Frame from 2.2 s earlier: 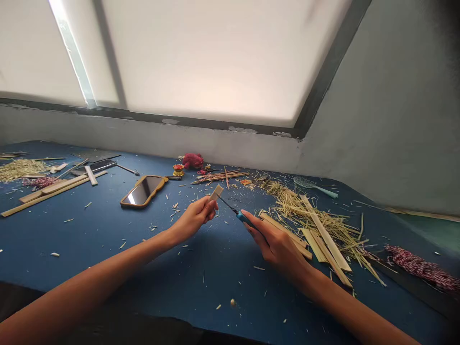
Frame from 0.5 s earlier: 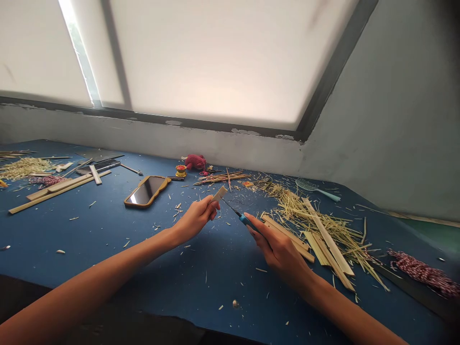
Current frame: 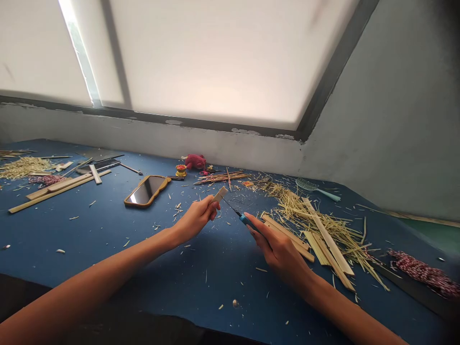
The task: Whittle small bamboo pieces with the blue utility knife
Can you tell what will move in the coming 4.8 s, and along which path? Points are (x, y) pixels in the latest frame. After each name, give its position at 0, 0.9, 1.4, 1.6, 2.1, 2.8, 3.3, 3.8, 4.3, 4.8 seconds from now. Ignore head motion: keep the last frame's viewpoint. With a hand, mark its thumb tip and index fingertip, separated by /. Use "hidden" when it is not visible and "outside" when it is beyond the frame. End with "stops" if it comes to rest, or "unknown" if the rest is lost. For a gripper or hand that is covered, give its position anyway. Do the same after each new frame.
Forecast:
blue utility knife: (244, 219) (249, 213) (260, 211) (247, 217) (248, 219) (250, 218) (270, 208) (264, 213) (260, 218) (250, 223)
small flat bamboo piece: (219, 195) (218, 185) (197, 174) (216, 189) (222, 192) (222, 190) (151, 152) (212, 187) (220, 199) (221, 199)
left hand: (217, 201)/(219, 211) (213, 193)/(216, 199) (199, 178)/(202, 187) (215, 196)/(218, 204) (218, 201)/(221, 208) (215, 199)/(219, 206) (171, 162)/(174, 173) (213, 194)/(218, 201) (222, 204)/(220, 208) (223, 208)/(226, 212)
right hand: (255, 235)/(246, 213) (257, 229)/(249, 204) (266, 225)/(261, 203) (258, 233)/(251, 209) (258, 235)/(250, 211) (259, 234)/(251, 210) (273, 222)/(268, 203) (271, 229)/(266, 207) (269, 234)/(263, 211) (261, 238)/(252, 216)

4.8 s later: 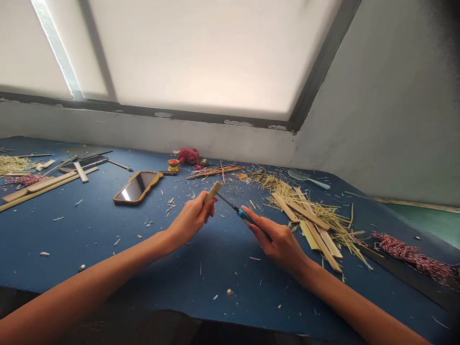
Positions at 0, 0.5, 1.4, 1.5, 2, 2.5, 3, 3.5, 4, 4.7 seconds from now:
blue utility knife: (243, 214) (244, 214) (243, 214) (243, 214) (242, 214) (242, 214) (242, 216) (242, 214) (251, 208) (246, 215)
small flat bamboo piece: (213, 192) (213, 191) (212, 190) (213, 190) (213, 190) (212, 194) (212, 193) (213, 193) (181, 158) (214, 189)
left hand: (215, 201)/(218, 204) (212, 200)/(218, 200) (212, 199)/(216, 201) (212, 199)/(216, 200) (211, 200)/(216, 201) (212, 202)/(213, 208) (212, 202)/(214, 208) (211, 202)/(214, 208) (188, 177)/(196, 180) (213, 200)/(217, 205)

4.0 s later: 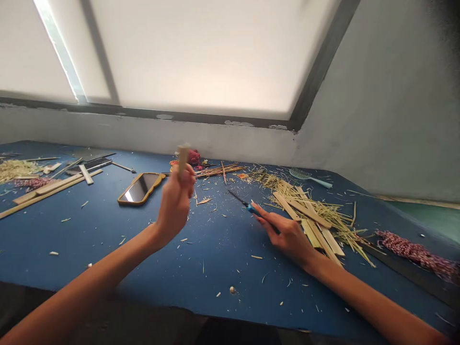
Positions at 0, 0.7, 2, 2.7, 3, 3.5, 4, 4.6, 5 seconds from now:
blue utility knife: (252, 208) (246, 215) (239, 212) (246, 213) (244, 211) (243, 210) (256, 206) (247, 216) (247, 216)
small flat bamboo piece: (183, 160) (215, 190) (225, 200) (223, 194) (226, 198) (227, 199) (213, 186) (219, 191) (217, 191)
left hand: (190, 178)/(197, 180) (214, 201)/(218, 206) (223, 211)/(226, 217) (218, 206)/(222, 212) (219, 207)/(223, 213) (219, 206)/(223, 213) (213, 196)/(217, 203) (216, 201)/(220, 209) (214, 201)/(219, 210)
right hand: (260, 223)/(252, 204) (256, 227)/(249, 207) (251, 225)/(243, 205) (256, 227)/(247, 206) (254, 226)/(246, 204) (252, 225)/(244, 204) (263, 220)/(257, 199) (257, 228)/(249, 208) (258, 228)/(249, 208)

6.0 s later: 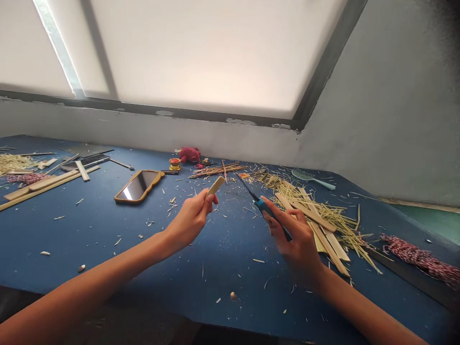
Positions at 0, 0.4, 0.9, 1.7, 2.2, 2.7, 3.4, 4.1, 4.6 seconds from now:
blue utility knife: (262, 205) (248, 214) (248, 215) (245, 215) (246, 215) stops
small flat bamboo piece: (216, 186) (218, 189) (218, 189) (225, 199) (215, 190) (220, 193) (219, 193) (219, 196) (222, 199)
left hand: (213, 195)/(215, 205) (216, 199)/(218, 209) (215, 200)/(217, 209) (224, 212)/(226, 221) (216, 199)/(219, 210) (220, 202)/(227, 210) (219, 203)/(227, 206) (225, 205)/(223, 212) (226, 208)/(222, 218)
right hand: (266, 220)/(261, 199) (257, 229)/(250, 207) (258, 229)/(249, 207) (255, 230)/(245, 208) (258, 230)/(249, 207) (258, 229)/(248, 208) (258, 229)/(249, 208) (260, 229)/(250, 207) (261, 228)/(250, 207)

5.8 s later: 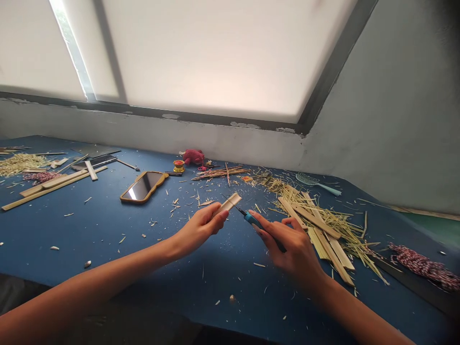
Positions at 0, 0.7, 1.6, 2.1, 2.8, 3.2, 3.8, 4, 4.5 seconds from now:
blue utility knife: (250, 218) (250, 223) (263, 212) (271, 196) (272, 204) (258, 199) (243, 207) stops
small flat bamboo piece: (229, 203) (230, 209) (238, 199) hidden hidden (230, 191) (227, 198) (224, 193) (226, 194)
left hand: (230, 213)/(222, 224) (231, 213)/(221, 227) (232, 214)/(240, 210) (270, 247)/(272, 205) (267, 258)/(271, 218) (222, 184)/(235, 202) (224, 205)/(225, 215) (221, 198)/(223, 212) (224, 200)/(223, 214)
right hand: (262, 232)/(251, 211) (263, 234)/(252, 213) (269, 228)/(263, 204) (280, 192)/(268, 215) (278, 194)/(266, 205) (265, 209)/(255, 193) (251, 220)/(241, 204) (250, 218)/(241, 206) (251, 217)/(241, 209)

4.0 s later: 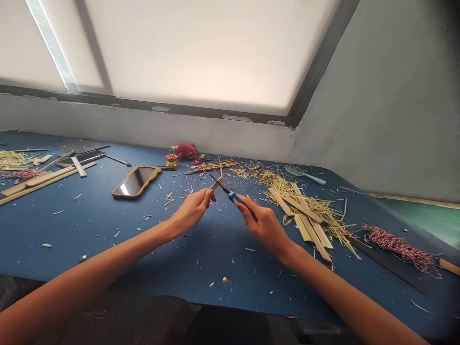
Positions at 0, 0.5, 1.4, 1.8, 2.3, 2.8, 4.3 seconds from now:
right hand: (241, 207)/(232, 197) (241, 206)/(232, 199) (243, 204)/(233, 208) (242, 208)/(234, 203) (243, 209)/(235, 197) stops

